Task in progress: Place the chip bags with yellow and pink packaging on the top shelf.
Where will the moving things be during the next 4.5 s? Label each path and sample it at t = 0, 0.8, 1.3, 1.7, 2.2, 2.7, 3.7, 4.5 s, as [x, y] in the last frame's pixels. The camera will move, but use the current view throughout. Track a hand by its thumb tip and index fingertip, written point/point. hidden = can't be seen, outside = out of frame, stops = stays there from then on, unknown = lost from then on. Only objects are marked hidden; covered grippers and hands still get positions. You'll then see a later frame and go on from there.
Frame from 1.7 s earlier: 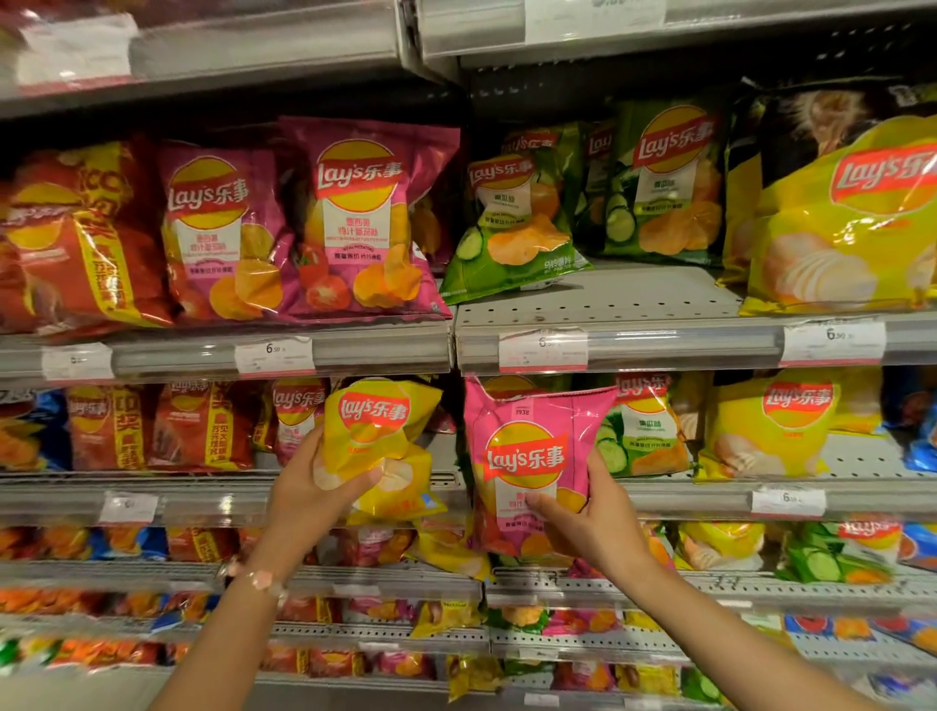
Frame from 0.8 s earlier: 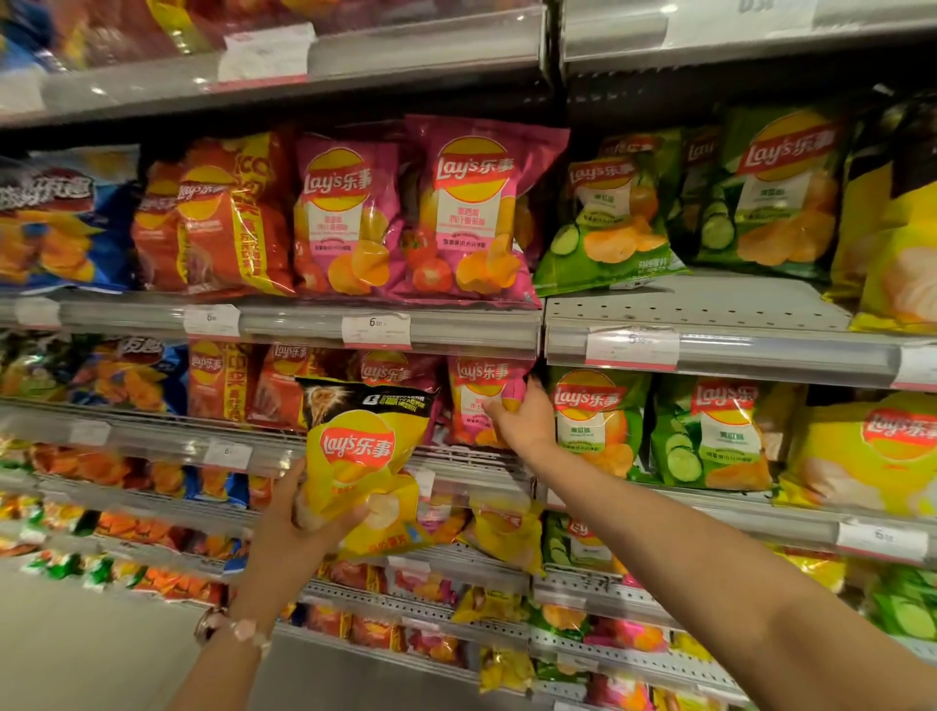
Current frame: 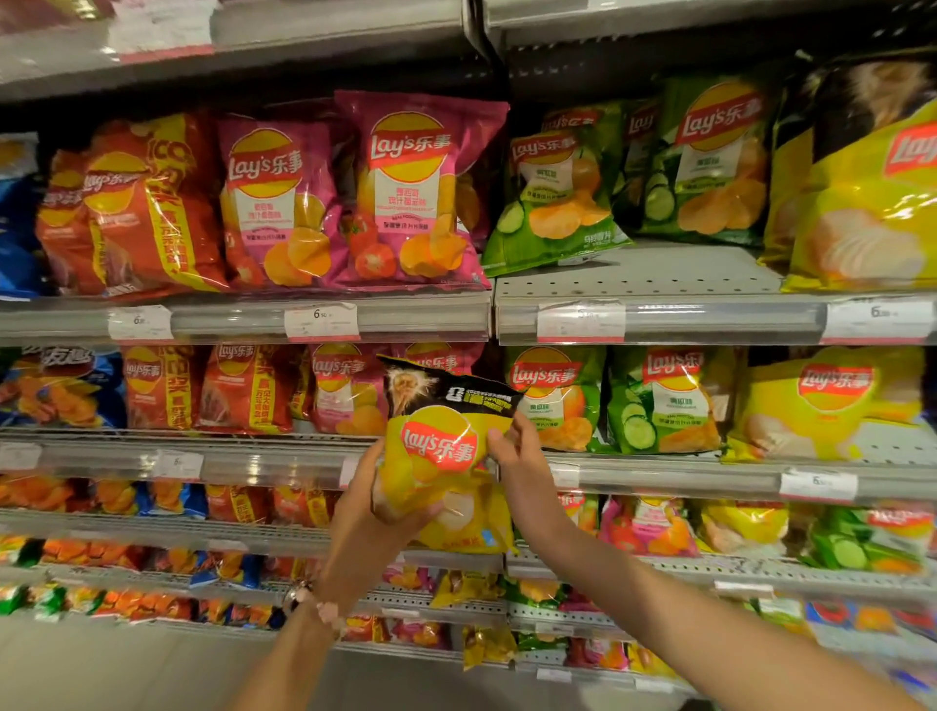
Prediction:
yellow and black Lay's chip bag: [444, 452] [719, 441] [899, 437] outside [928, 404] outside [935, 402] [935, 425]
left hand: [442, 508]/[405, 438] [707, 523]/[651, 428] [844, 408]/[819, 345] [754, 338]/[806, 269] [742, 336]/[799, 268] [750, 337]/[806, 266] [709, 506]/[754, 437] [734, 477]/[772, 434]
right hand: [487, 428]/[507, 398] [680, 465]/[779, 419] [889, 441]/outside outside [918, 402]/outside [912, 425]/outside [848, 438]/outside [853, 522]/[901, 506]

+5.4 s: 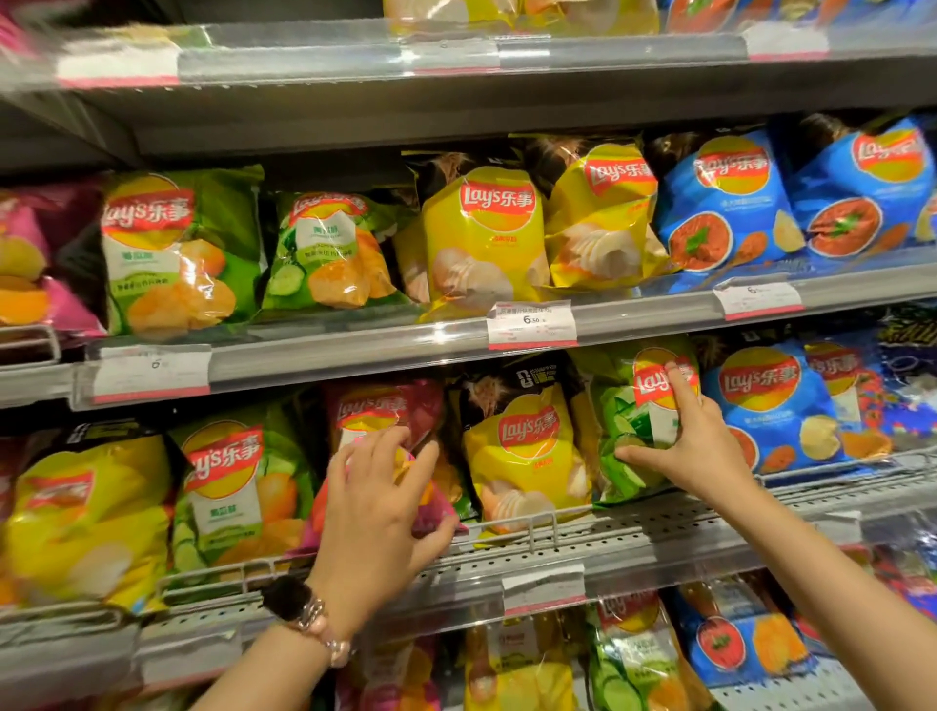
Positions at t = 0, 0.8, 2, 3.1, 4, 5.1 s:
green cucumber Lay's chip bag: [638, 418] [574, 455] [378, 452] [390, 457] stops
pink Lay's chip bag: [387, 454] [382, 447] [223, 550] [277, 500] [188, 524] [56, 509]
yellow and black Lay's chip bag: [88, 516] [88, 516] [88, 516] [88, 516] [72, 516] outside
left hand: [451, 513]/[425, 449] [429, 491]/[361, 399] [280, 657]/[193, 523] [269, 609]/[189, 508] [125, 552]/[52, 486] outside
right hand: [612, 450]/[667, 362] [553, 482]/[611, 394] [340, 482]/[397, 416] [265, 548]/[337, 436] [165, 583]/[260, 457] [35, 528]/[157, 437]

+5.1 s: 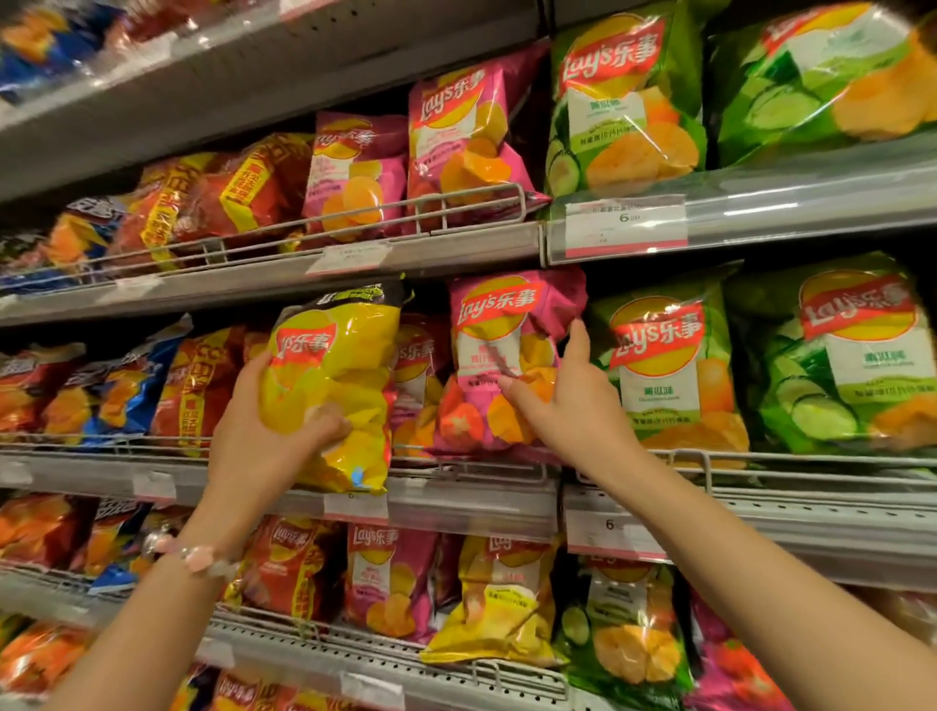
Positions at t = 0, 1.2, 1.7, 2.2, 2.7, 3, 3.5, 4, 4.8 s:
pink Lay's chip bag: [505, 364] [503, 374] [532, 425] stops
yellow and black Lay's chip bag: [334, 384] [403, 398] [608, 388] [895, 358] outside outside outside outside outside
left hand: [349, 421]/[275, 349] [427, 443]/[344, 356] [619, 479]/[519, 351] outside/[816, 333] outside outside outside outside outside
right hand: [501, 374]/[583, 308] [494, 408]/[532, 356] [559, 441]/[645, 352] [847, 377]/outside outside outside outside outside outside

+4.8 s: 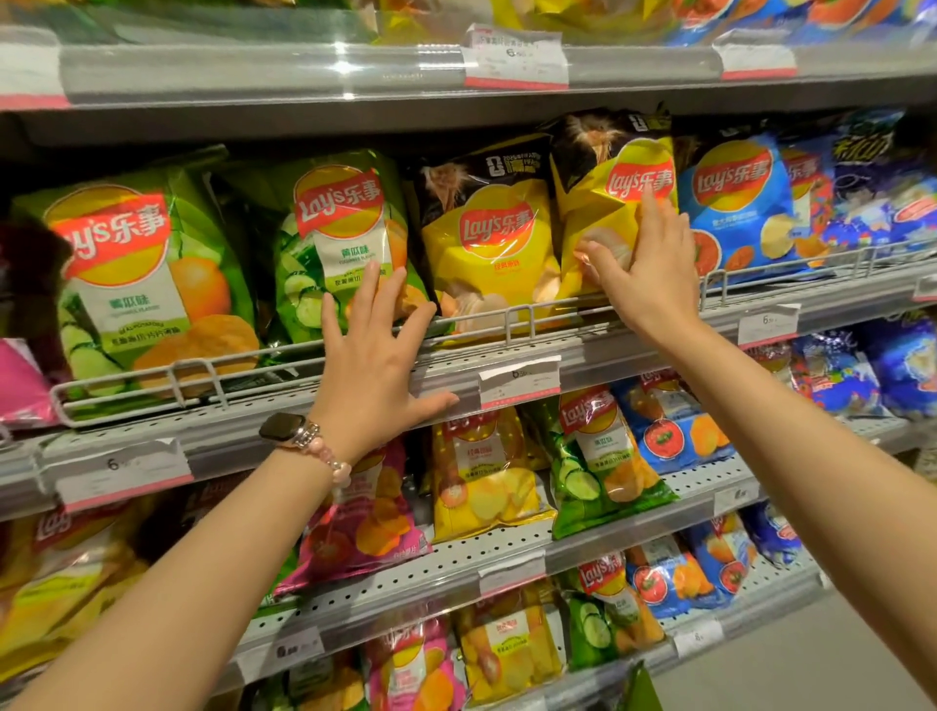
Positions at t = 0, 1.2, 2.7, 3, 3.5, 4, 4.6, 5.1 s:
yellow and black Lay's chip bag: [615, 213] [633, 219] stops
green cucumber Lay's chip bag: [597, 459] [584, 454] [413, 503] [357, 506] [351, 511] hidden hidden hidden
pink Lay's chip bag: [356, 516] [356, 516] [267, 525] [192, 566] [251, 554] [363, 516] [343, 531] [297, 541]
yellow Lay's chip bag: [66, 579] [66, 579] [66, 579] [66, 579] [66, 579] [66, 579] [79, 561] [80, 560]
left hand: [455, 393]/[428, 303] [501, 579]/[496, 469] [290, 594]/[208, 505] [208, 655]/[116, 560] [260, 668]/[185, 554] [385, 632]/[325, 531] [143, 591]/[31, 548] [106, 595]/[28, 569]
right hand: [593, 237]/[652, 184] [571, 474]/[608, 403] [379, 515]/[448, 426] [325, 517]/[396, 440] [328, 508]/[376, 450] [323, 562]/[413, 460] [304, 564]/[384, 467] [236, 564]/[330, 458]

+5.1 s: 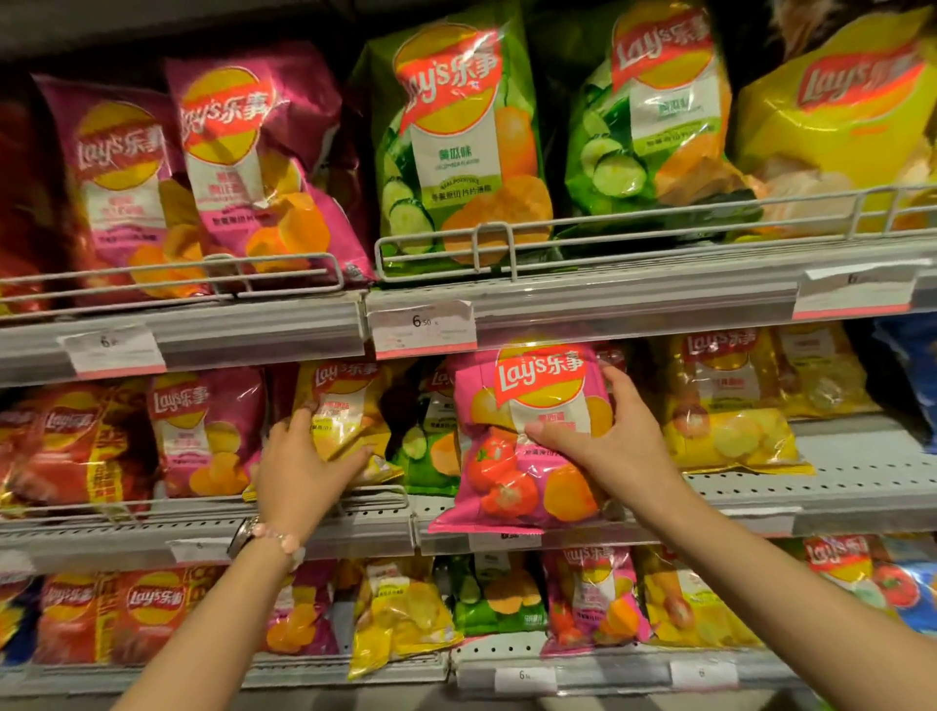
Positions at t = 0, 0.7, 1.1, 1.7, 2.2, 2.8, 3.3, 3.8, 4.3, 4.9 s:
pink Lay's chip bag: [530, 437] [460, 424] [373, 427] [370, 434] [349, 412] stops
yellow Lay's chip bag: [340, 418] [281, 442] [218, 475] [258, 474] [443, 444] [680, 427] [838, 395] [842, 393] stops
left hand: [369, 448]/[314, 414] [291, 485]/[240, 426] [210, 539]/[158, 470] [249, 538]/[200, 466] [468, 536]/[404, 447] [744, 556]/[660, 448] [713, 542]/[693, 403] [719, 521]/[707, 400] [721, 520]/[709, 403] [722, 521]/[711, 412]
right hand: [529, 433]/[583, 357] [442, 387]/[511, 363] [355, 386]/[397, 423] [345, 406]/[383, 396] [406, 457]/[478, 406] [670, 438]/[715, 410] [861, 382]/[925, 326] [870, 379]/[913, 345] [853, 404]/[895, 378] [851, 409]/[880, 372]

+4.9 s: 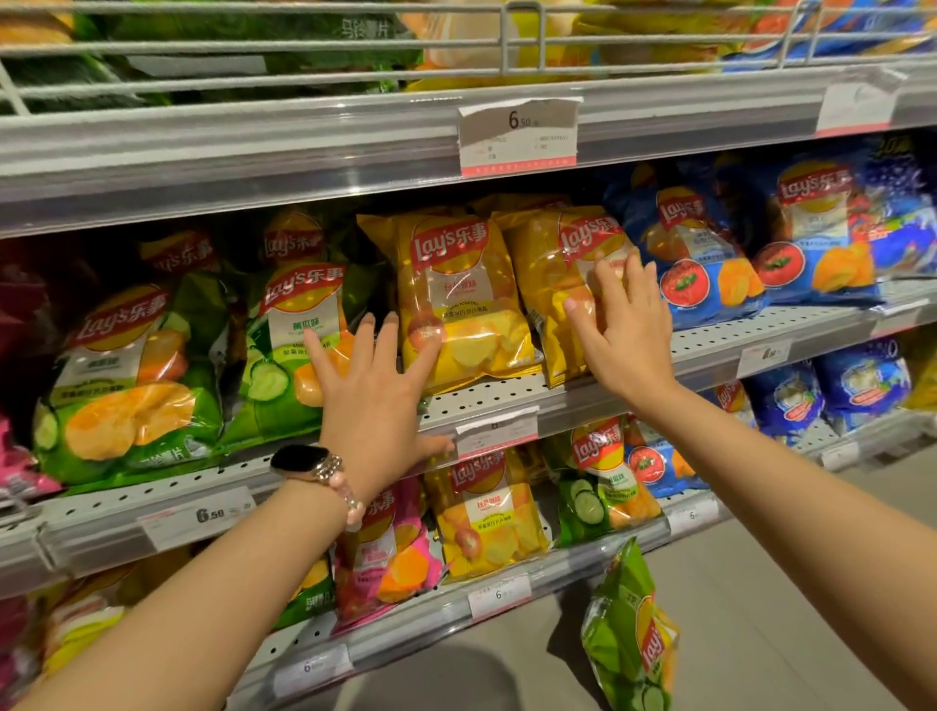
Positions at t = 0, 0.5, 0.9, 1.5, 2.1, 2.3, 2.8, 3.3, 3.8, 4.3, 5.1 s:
green cucumber Lay's chip bag: [597, 478] [597, 478] [586, 475] [584, 473] [544, 487] [520, 496] [394, 541] [356, 548] [376, 536] stops
pink Lay's chip bag: [384, 550] [384, 550] [384, 550] [378, 532] [377, 533] [353, 544] [214, 602] [207, 603] [237, 597] [252, 596] [203, 588]
yellow Lay's chip bag: [91, 616] [91, 616] [91, 616] [91, 616] [91, 616] [91, 616] [91, 616] [91, 616] [91, 616] [89, 638] outside
left hand: [464, 437]/[441, 319] [442, 621]/[444, 514] [411, 598]/[410, 503] [398, 590]/[410, 504] [395, 537]/[347, 533] [361, 540]/[327, 541] [228, 600]/[163, 593] [220, 600]/[150, 590] [253, 598]/[180, 589] [132, 620]/[56, 616] outside
right hand: [571, 296]/[595, 258] [571, 482]/[560, 450] [571, 490]/[596, 433] [579, 484]/[601, 428] [536, 497]/[573, 429] [512, 507]/[549, 434] [382, 546]/[414, 474] [342, 551]/[369, 499] [213, 694]/[274, 542] [250, 649]/[281, 563] [180, 602]/[246, 539]

